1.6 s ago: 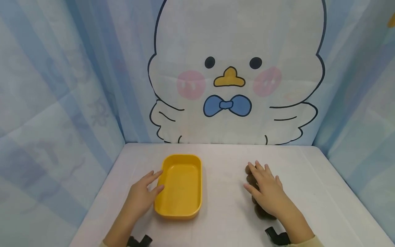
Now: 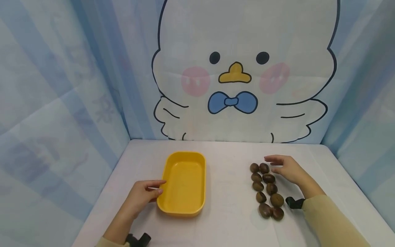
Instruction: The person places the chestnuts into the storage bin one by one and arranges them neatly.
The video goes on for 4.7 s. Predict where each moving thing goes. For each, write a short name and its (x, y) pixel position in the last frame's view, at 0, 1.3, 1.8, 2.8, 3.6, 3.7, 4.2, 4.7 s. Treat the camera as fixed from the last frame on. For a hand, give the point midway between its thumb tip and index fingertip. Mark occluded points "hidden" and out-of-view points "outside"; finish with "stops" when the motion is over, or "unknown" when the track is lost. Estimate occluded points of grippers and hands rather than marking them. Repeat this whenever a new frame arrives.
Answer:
brown chestnut: (264, 168) (264, 169) (265, 169) (266, 168) (252, 161) (251, 160) (234, 159) (220, 158)
right hand: (267, 163) (263, 168) (264, 169) (264, 167) (251, 159) (249, 158) (235, 157) (221, 158)

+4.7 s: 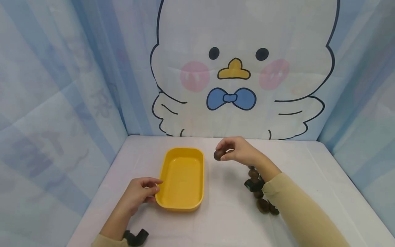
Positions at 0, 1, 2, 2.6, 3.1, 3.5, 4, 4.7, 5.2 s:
brown chestnut: (219, 154) (189, 151) (177, 155) (175, 162) (173, 162) (173, 162) (177, 160) stops
right hand: (220, 154) (190, 152) (177, 154) (175, 162) (175, 161) (176, 157) (180, 154) (193, 149) (204, 148)

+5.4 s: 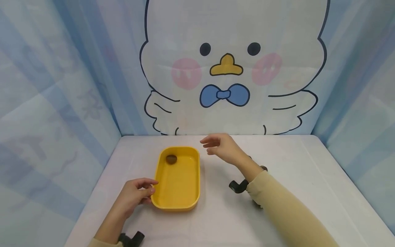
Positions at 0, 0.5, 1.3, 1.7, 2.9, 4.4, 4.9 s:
brown chestnut: (247, 160) (247, 160) (247, 160) (247, 160) (247, 159) (247, 156) (236, 156)
right hand: (205, 146) (226, 147) (244, 151) (246, 154) (247, 158) (246, 156) (235, 156)

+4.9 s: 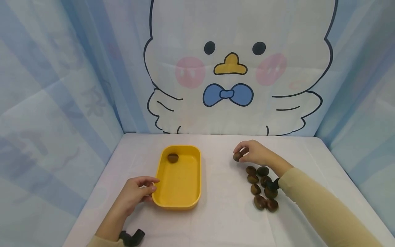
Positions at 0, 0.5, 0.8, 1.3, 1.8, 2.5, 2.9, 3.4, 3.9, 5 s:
brown chestnut: (238, 156) (219, 156) (208, 156) (195, 153) (183, 151) (173, 151) (172, 155) (174, 161) (170, 167) (169, 166)
right hand: (237, 156) (219, 156) (209, 156) (195, 153) (184, 151) (174, 151) (173, 155) (175, 162) (173, 165) (174, 156)

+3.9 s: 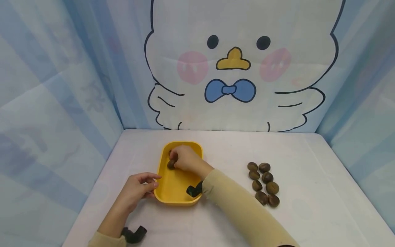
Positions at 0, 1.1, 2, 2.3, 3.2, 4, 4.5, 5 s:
right hand: (174, 162) (175, 153) (198, 146) (212, 146) (253, 153) (265, 161) (263, 164) (262, 165)

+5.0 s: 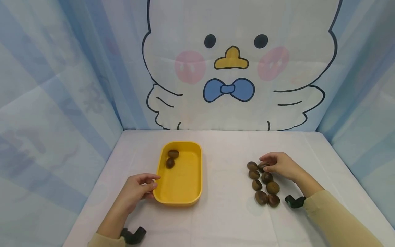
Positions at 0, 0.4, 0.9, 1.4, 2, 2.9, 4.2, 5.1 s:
brown chestnut: (264, 167) (263, 165) (259, 161) (249, 159) (235, 153) (209, 156) (178, 151) (172, 164)
right hand: (262, 164) (261, 163) (257, 160) (248, 158) (234, 153) (207, 155) (178, 150) (173, 164)

